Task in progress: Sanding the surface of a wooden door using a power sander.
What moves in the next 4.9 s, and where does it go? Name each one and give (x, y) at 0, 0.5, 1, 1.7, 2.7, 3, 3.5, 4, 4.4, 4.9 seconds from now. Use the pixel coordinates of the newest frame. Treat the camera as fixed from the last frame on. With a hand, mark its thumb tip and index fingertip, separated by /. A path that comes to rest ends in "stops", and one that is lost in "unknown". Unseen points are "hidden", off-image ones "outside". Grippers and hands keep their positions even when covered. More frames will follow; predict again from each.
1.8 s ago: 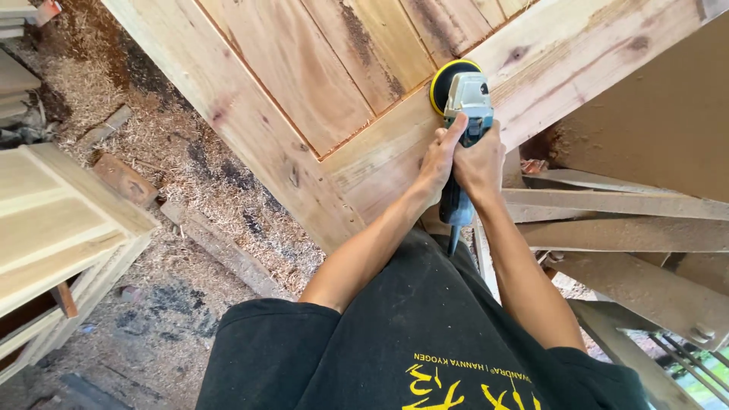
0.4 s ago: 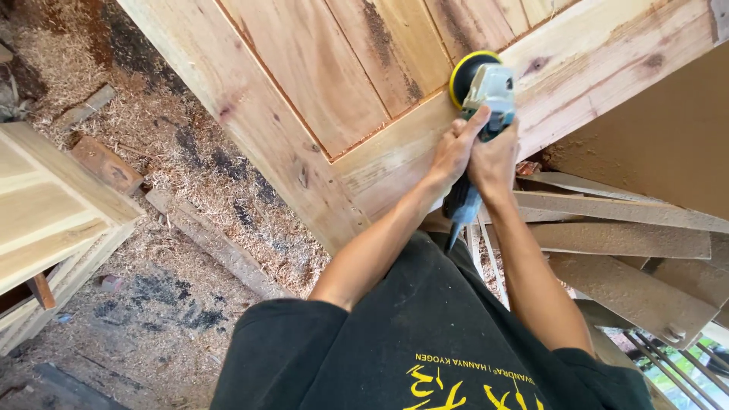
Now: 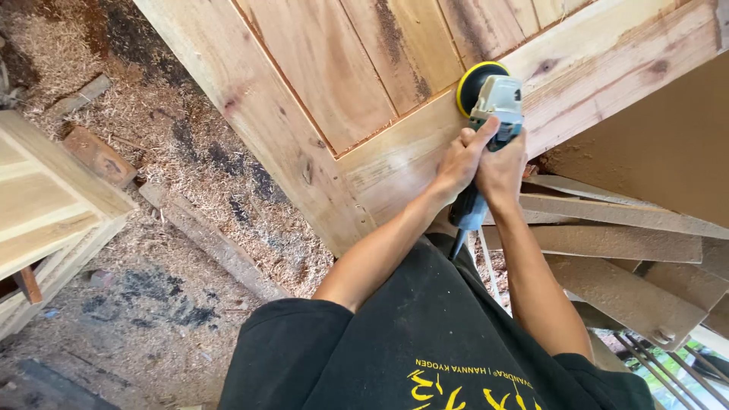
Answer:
power sander with yellow-rimmed disc: (497, 130) (505, 123) (561, 119) (629, 69) (487, 205) (508, 209) (484, 219) (559, 160) (664, 104) (673, 100)
left hand: (492, 120)/(478, 143) (514, 115)/(497, 136) (577, 112)/(555, 135) (643, 58)/(622, 103) (488, 206)/(478, 224) (523, 213)/(506, 222) (485, 222)/(475, 232) (572, 158)/(540, 175) (697, 92)/(638, 121) (714, 79)/(689, 111)
right hand: (462, 127)/(495, 130) (479, 109)/(511, 114) (530, 112)/(556, 119) (594, 77)/(617, 72) (459, 208)/(489, 204) (478, 207)/(505, 205) (456, 223)/(485, 217) (535, 156)/(558, 162) (635, 97)/(657, 109) (637, 96)/(652, 111)

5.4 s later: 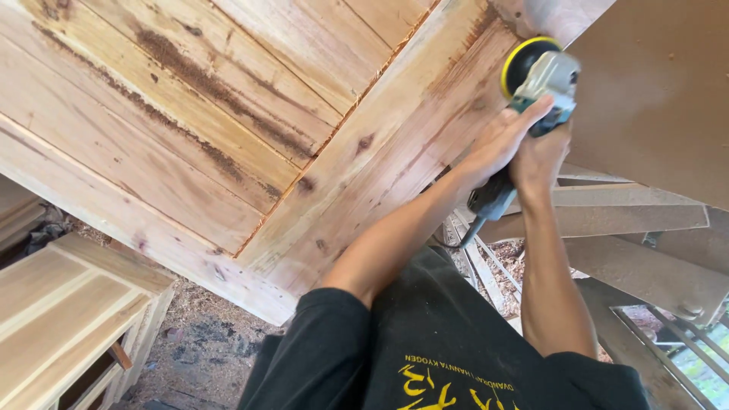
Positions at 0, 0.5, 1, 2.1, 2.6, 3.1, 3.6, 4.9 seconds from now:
power sander with yellow-rimmed disc: (539, 112) (568, 77) (524, 85) (558, 96) (528, 87) (524, 69) (522, 57) (448, 130)
left hand: (544, 110)/(528, 137) (578, 59)/(567, 102) (546, 52)/(519, 97) (570, 81)/(556, 112) (536, 73)/(531, 94) (527, 51)/(532, 88) (506, 56)/(513, 71) (442, 122)/(446, 160)
right hand: (503, 102)/(541, 106) (532, 76)/(568, 72) (485, 85)/(523, 90) (525, 94)/(555, 89) (493, 87)/(528, 87) (488, 73)/(524, 69) (486, 60)/(524, 55) (418, 135)/(453, 127)

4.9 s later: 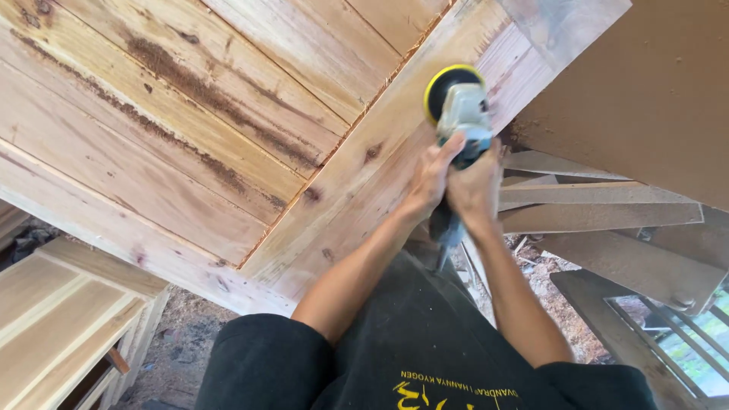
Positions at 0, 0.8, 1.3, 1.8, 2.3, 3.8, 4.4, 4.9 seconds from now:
power sander with yellow-rimmed disc: (465, 141) (472, 111) (508, 116) (500, 127) (470, 127) (518, 35) (498, 71) (498, 65)
left hand: (460, 134)/(462, 171) (466, 99)/(478, 132) (528, 96)/(510, 136) (515, 111)/(491, 161) (468, 119)/(476, 149) (518, 18)/(519, 57) (516, 50)/(515, 89) (508, 46)/(497, 82)
right hand: (434, 146)/(469, 137) (440, 123)/(476, 112) (475, 113)/(511, 116) (464, 128)/(503, 125) (433, 132)/(470, 124) (481, 41)/(518, 35) (465, 81)/(500, 78) (460, 75)/(493, 68)

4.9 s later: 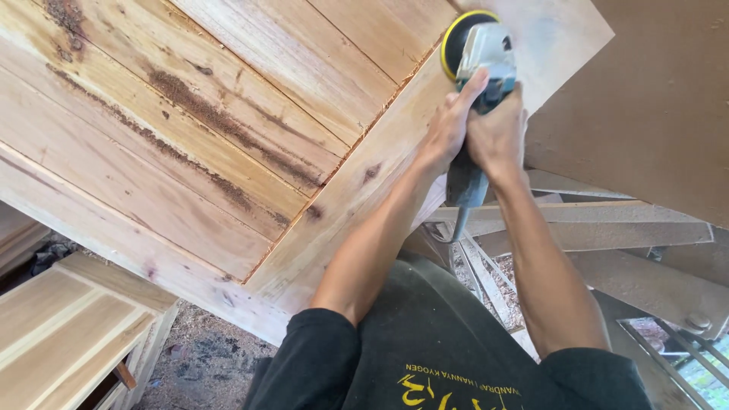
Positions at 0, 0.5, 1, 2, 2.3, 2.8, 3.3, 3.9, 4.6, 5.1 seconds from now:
power sander with yellow-rimmed disc: (486, 88) (410, 160) (509, 66) (358, 241) (348, 273) (399, 237) (379, 274) (463, 220) (463, 214) (472, 201)
left hand: (493, 70)/(488, 103) (394, 151)/(417, 163) (506, 60)/(514, 85) (350, 239)/(374, 248) (335, 271)/(361, 274) (391, 241)/(409, 238) (370, 276)/(391, 272) (466, 225)/(466, 224) (471, 223)/(459, 217) (474, 195)/(473, 205)
right hand: (451, 97)/(483, 90) (387, 178)/(415, 158) (474, 73)/(506, 65) (340, 254)/(369, 234) (333, 290)/(360, 269) (379, 248)/(404, 236) (356, 285)/(386, 268) (438, 218)/(464, 216) (437, 210)/(466, 211) (450, 203)/(478, 200)

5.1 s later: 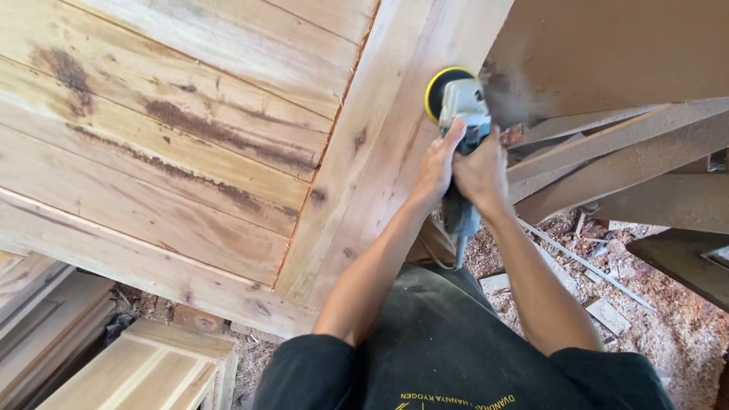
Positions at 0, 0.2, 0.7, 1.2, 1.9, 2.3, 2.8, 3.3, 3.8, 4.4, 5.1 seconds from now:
power sander with yellow-rimmed disc: (467, 133) (496, 92) outside outside outside outside outside outside outside (471, 11) outside
left hand: (463, 120)/(472, 141) (511, 68)/(500, 110) outside/(527, 6) outside outside outside outside/(513, 27) outside/(490, 2) outside/(459, 4) outside/(482, 10) outside
right hand: (445, 141)/(475, 133) (473, 93)/(501, 94) outside outside outside outside (476, 1)/outside outside (420, 2)/outside (471, 20)/(501, 23) outside

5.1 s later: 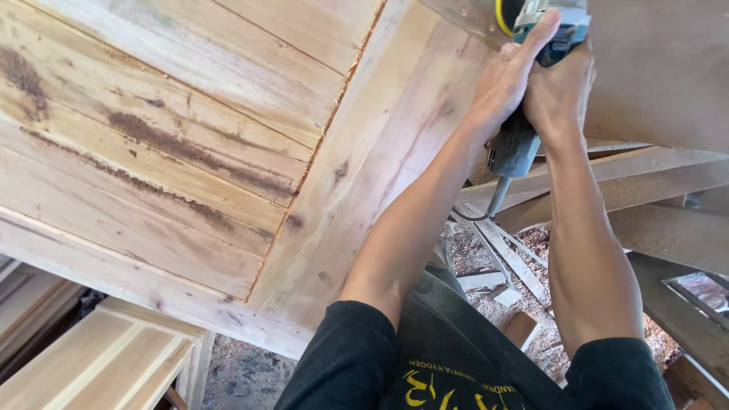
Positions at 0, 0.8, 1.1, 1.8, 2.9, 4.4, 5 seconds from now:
power sander with yellow-rimmed disc: (550, 42) (551, 52) (560, 69) (542, 74) (528, 55) (489, 101) outside
left hand: (547, 26)/(554, 52) (546, 36)/(543, 74) (559, 52)/(551, 93) (540, 62)/(541, 92) (525, 43)/(527, 67) (494, 83)/(491, 100) outside
right hand: (507, 47)/(548, 38) (513, 57)/(545, 44) (525, 70)/(554, 60) (512, 76)/(541, 67) (491, 64)/(533, 49) (463, 111)/(497, 99) outside

